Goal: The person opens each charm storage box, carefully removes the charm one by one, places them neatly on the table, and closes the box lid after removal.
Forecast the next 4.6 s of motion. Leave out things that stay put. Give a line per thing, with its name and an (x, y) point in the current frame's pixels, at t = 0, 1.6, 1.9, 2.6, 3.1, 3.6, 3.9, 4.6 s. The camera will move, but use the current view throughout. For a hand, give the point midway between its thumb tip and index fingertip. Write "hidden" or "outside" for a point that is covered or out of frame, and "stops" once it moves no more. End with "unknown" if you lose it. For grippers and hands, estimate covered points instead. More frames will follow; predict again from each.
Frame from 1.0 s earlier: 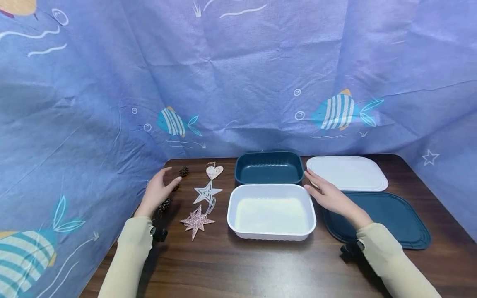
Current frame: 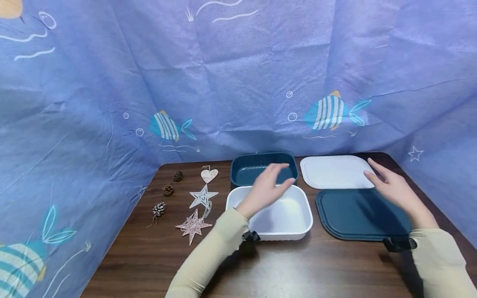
dark teal lid: (365, 214) (365, 214) (365, 214) (369, 208) (359, 184) (339, 164) (314, 156) (284, 163)
left hand: (292, 172) (359, 221) (358, 228) (361, 226) (342, 195) (305, 155) (270, 138) (234, 136)

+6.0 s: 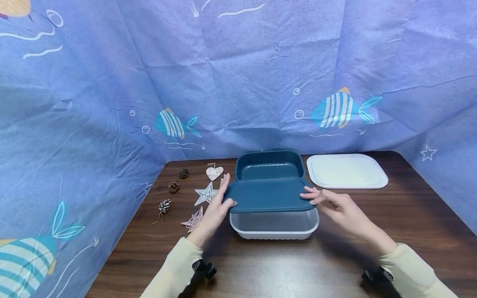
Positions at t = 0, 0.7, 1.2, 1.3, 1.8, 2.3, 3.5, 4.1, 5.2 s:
dark teal lid: (270, 195) (273, 204) (274, 204) (274, 204) (272, 179) (270, 167) stops
left hand: (232, 187) (242, 200) (245, 200) (244, 199) (245, 175) (248, 163) stops
right hand: (315, 208) (311, 216) (311, 216) (311, 214) (308, 193) (301, 179) (293, 176) (290, 173) (295, 163)

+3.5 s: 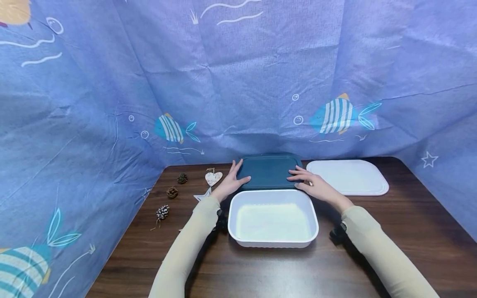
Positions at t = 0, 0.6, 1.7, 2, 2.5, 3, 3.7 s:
left hand: (247, 168) (247, 168) (245, 167) (245, 167) (244, 167) (245, 166) (274, 145)
right hand: (292, 182) (289, 178) (295, 168) unknown

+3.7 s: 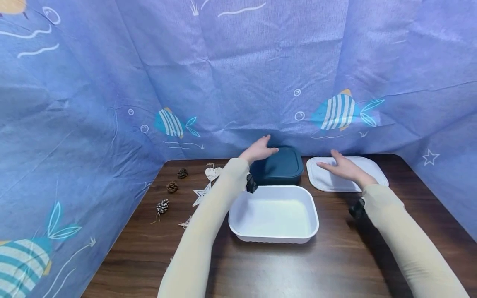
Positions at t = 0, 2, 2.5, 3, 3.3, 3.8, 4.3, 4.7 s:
white lid: (347, 175) (346, 174) (348, 175) (356, 173) (360, 165) (351, 147) (328, 133) (312, 127)
left hand: (275, 141) (329, 173) (329, 174) (333, 166) (332, 157) (317, 137) (284, 123) (266, 118)
right hand: (328, 156) (379, 171) unknown

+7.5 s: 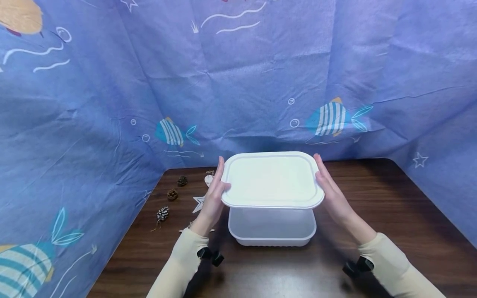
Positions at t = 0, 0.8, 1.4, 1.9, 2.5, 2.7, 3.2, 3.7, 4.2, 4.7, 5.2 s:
white lid: hidden (267, 204) (270, 212) (271, 215) (274, 217) (275, 218) (275, 218) (273, 217) (267, 209) stops

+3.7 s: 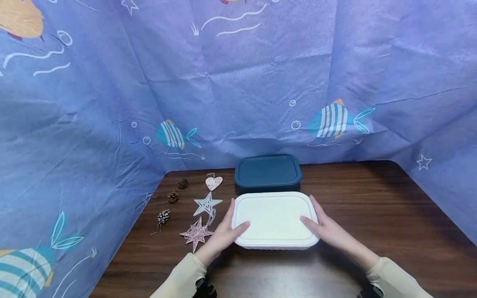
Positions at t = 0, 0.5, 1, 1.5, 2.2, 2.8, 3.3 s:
white lid: (274, 220) (269, 211) stops
left hand: (240, 211) (236, 203) (236, 193) stops
right hand: (307, 207) (301, 200) (298, 192) stops

